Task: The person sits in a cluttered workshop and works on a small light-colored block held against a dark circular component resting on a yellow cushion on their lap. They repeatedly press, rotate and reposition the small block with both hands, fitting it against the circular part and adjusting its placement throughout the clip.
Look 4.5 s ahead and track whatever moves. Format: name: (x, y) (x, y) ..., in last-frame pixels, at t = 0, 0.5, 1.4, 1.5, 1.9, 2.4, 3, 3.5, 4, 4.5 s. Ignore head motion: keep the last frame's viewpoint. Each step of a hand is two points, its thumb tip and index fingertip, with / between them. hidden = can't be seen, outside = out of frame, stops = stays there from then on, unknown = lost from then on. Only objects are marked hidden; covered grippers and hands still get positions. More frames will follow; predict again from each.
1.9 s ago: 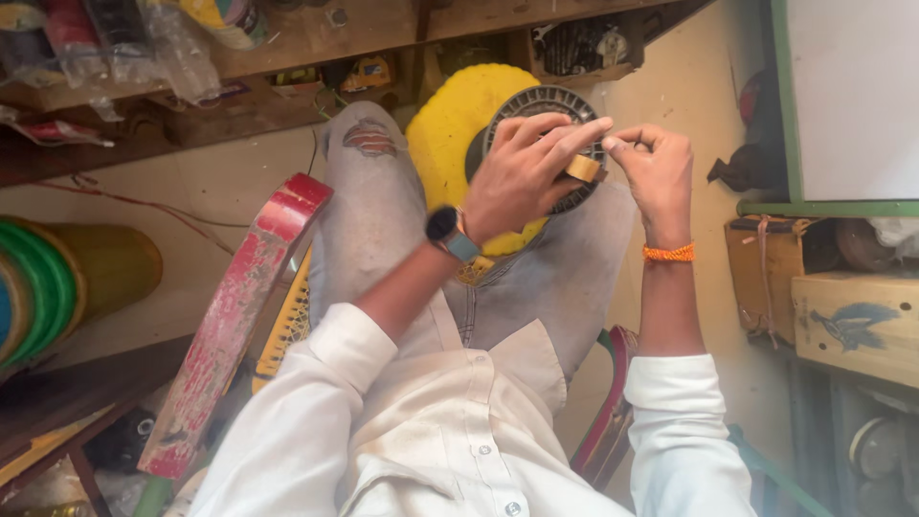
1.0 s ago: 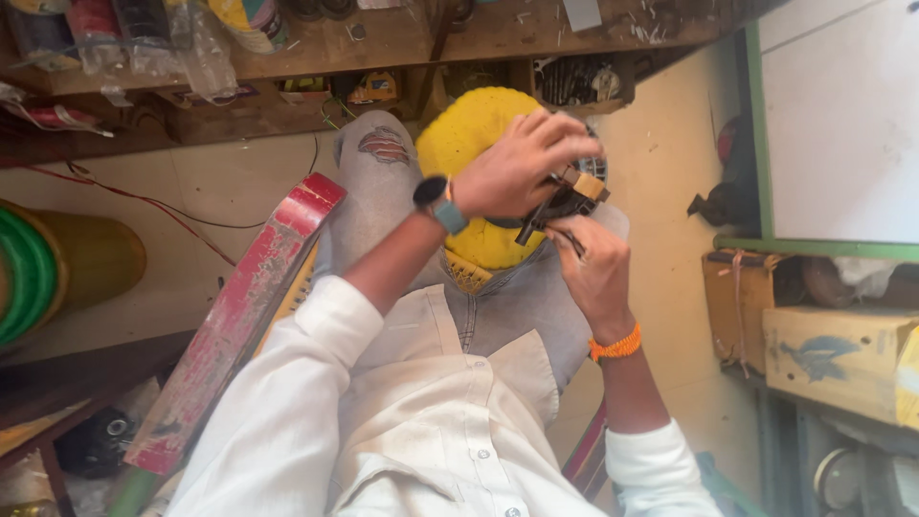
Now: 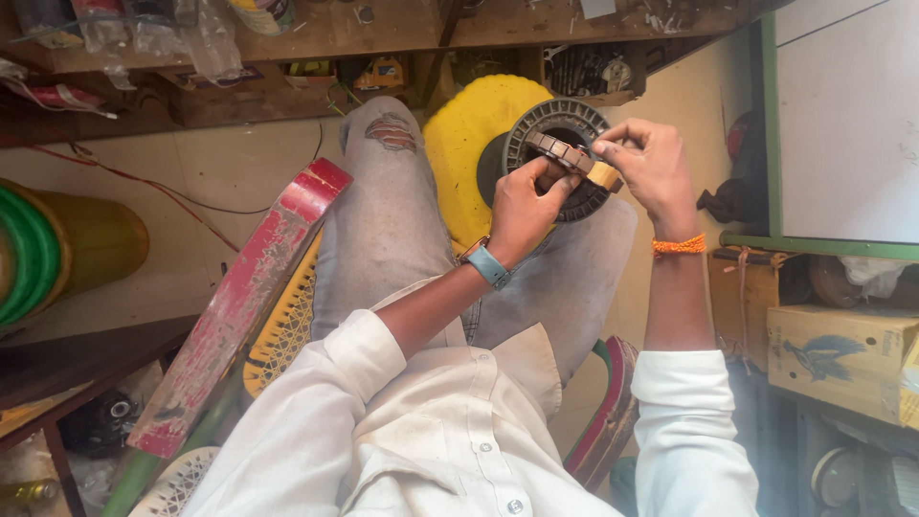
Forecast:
metal motor stator with tan tape and shaft: (572, 158) (577, 173) (572, 160) (573, 160) (574, 153) (584, 176) (574, 166) stops
left hand: (574, 177)/(570, 173) (580, 190)/(625, 123) (570, 215)/(564, 205) (569, 202)/(558, 195) (573, 178)/(565, 175) (586, 194)/(630, 140) (573, 184)/(623, 138) (579, 180)/(636, 127) (573, 176)/(635, 84) (561, 219)/(575, 211)
right hand: (599, 145)/(601, 144) (627, 185)/(628, 184) (599, 238)/(603, 228) (631, 204)/(634, 197) (619, 129)/(622, 128) (626, 166)/(625, 168) (600, 209)/(606, 206) (626, 185)/(628, 188) (584, 216)/(585, 209) (561, 240)/(562, 231)

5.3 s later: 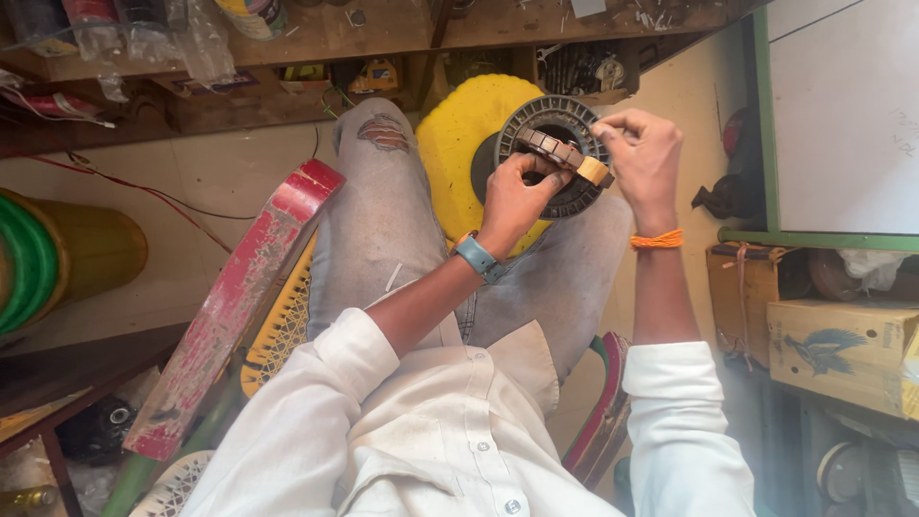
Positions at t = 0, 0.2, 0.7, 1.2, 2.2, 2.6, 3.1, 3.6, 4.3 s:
metal motor stator with tan tape and shaft: (563, 152) (561, 153) (566, 167) (569, 162) (562, 151) (564, 163) (562, 169) stops
left hand: (567, 173)/(557, 169) (564, 175)/(552, 163) (575, 180)/(606, 134) (564, 172)/(596, 148) (566, 174)/(550, 170) (565, 171)/(584, 133) (560, 187)/(600, 107) (561, 189)/(603, 109) (554, 196)/(586, 153)
right hand: (602, 125)/(604, 123) (599, 136)/(602, 135) (615, 188)/(617, 189) (556, 222)/(561, 216) (598, 132)/(603, 132) (602, 155)/(609, 153) (630, 193)/(633, 197) (627, 154)/(630, 161) (661, 168)/(658, 182)

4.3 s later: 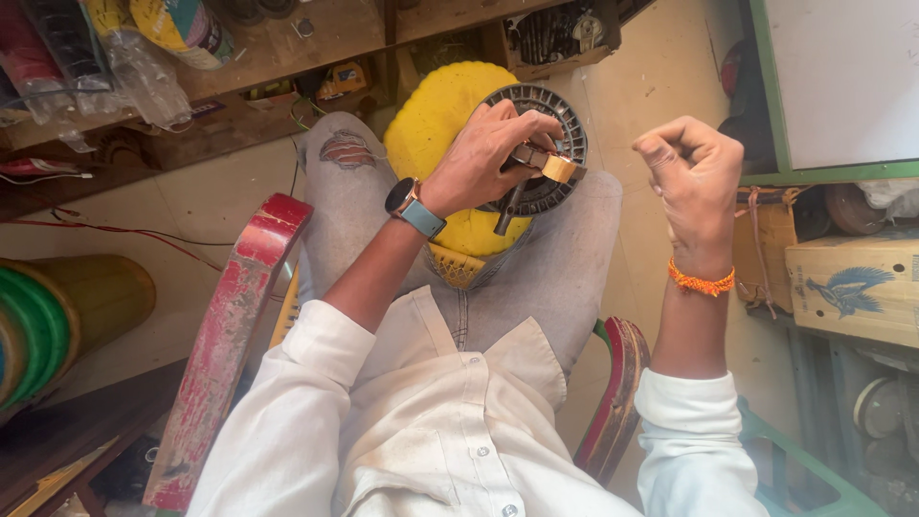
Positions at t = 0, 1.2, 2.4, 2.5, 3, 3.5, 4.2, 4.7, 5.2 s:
left hand: (534, 180)/(559, 132) (548, 193)/(540, 181) (552, 172)/(582, 104) (550, 174)/(586, 106) (560, 172)/(597, 107) (571, 183)/(570, 138) (532, 177)/(566, 120) (545, 211)/(536, 197) (535, 171)/(532, 175)
right hand: (639, 138)/(639, 151) (554, 185)/(569, 183) (589, 166)/(597, 174) (583, 173)/(591, 177) (574, 183)/(582, 180) (578, 174)/(587, 181) (525, 206)/(530, 202) (559, 221)/(570, 219) (575, 123)/(578, 121)

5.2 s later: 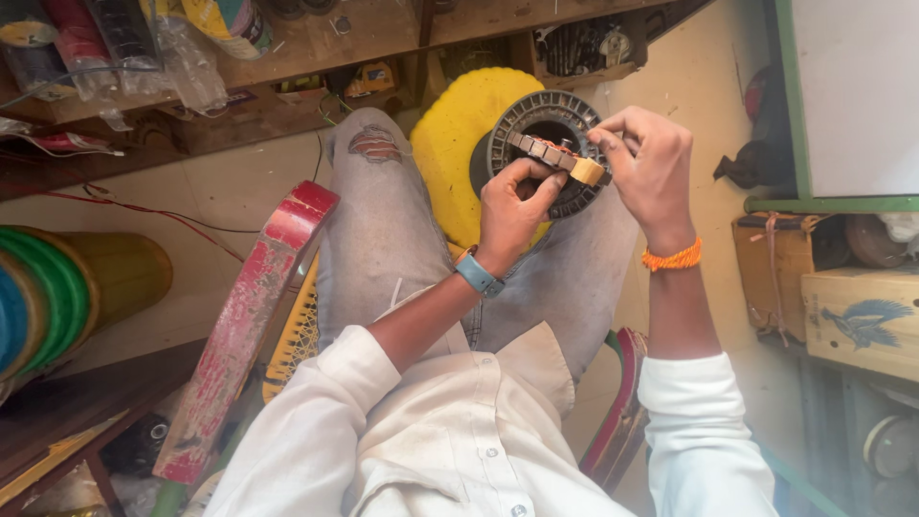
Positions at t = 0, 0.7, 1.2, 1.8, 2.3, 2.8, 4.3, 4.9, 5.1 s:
left hand: (558, 179)/(555, 183) (586, 190)/(620, 140) (592, 190)/(617, 120) (575, 188)/(613, 109) (570, 190)/(619, 105) (546, 231)/(553, 219) (568, 185)/(606, 144) (554, 246)/(558, 229) (564, 205)/(563, 193)
right hand: (602, 134)/(605, 133) (621, 144)/(627, 149) (611, 190)/(617, 196) (621, 149)/(621, 157) (582, 200)/(594, 198) (553, 237)/(558, 232) (577, 208)/(584, 208) (562, 244)/(569, 239) (585, 184)/(596, 181)

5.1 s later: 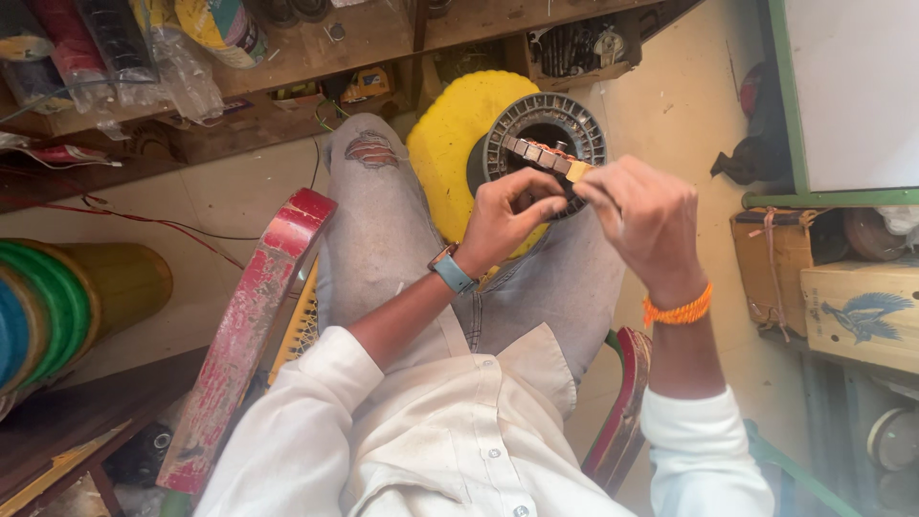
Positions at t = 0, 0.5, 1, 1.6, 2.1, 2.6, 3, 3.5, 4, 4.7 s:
left hand: (560, 207)/(559, 195) (560, 174)/(553, 170) (560, 178)/(598, 109) (552, 202)/(569, 184) (554, 196)/(546, 194) (559, 172)/(547, 174) (562, 181)/(589, 134) (557, 182)/(578, 148) (557, 230)/(566, 212) (559, 169)/(552, 160)
right hand: (579, 185)/(591, 183) (581, 126)/(586, 124) (605, 162)/(610, 163) (558, 227)/(564, 222) (590, 173)/(605, 175) (583, 115)/(594, 115) (608, 130)/(615, 132) (570, 211)/(576, 205) (570, 230)/(577, 220) (585, 122)/(587, 120)

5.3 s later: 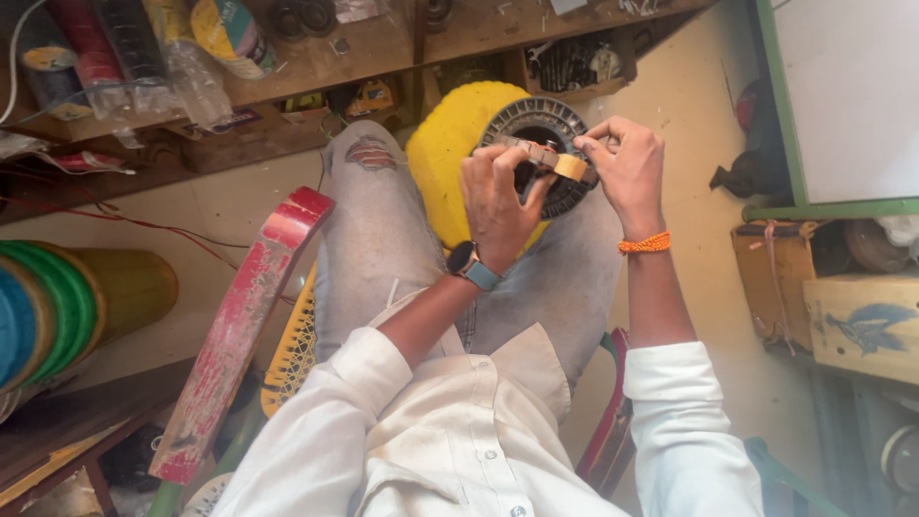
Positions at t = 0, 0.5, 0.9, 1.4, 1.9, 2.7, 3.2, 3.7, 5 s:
metal motor stator with tan tape and shaft: (544, 158) (547, 165) (551, 167) (542, 175) (539, 175) (544, 181) (546, 182) (545, 181) (549, 149)
left hand: (549, 175)/(528, 148) (551, 180)/(579, 97) (554, 185)/(593, 111) (550, 224)/(553, 213) (547, 207)/(540, 178) (559, 197)/(564, 143) (561, 198)/(563, 141) (558, 197)/(554, 107) (562, 171)/(572, 61)
right hand: (579, 140)/(589, 138) (601, 166)/(606, 167) (545, 222)/(552, 214) (557, 244)/(562, 236) (584, 155)/(586, 151) (579, 173)/(582, 163) (588, 147)/(591, 143) (577, 149)/(578, 144) (557, 216)/(558, 213)

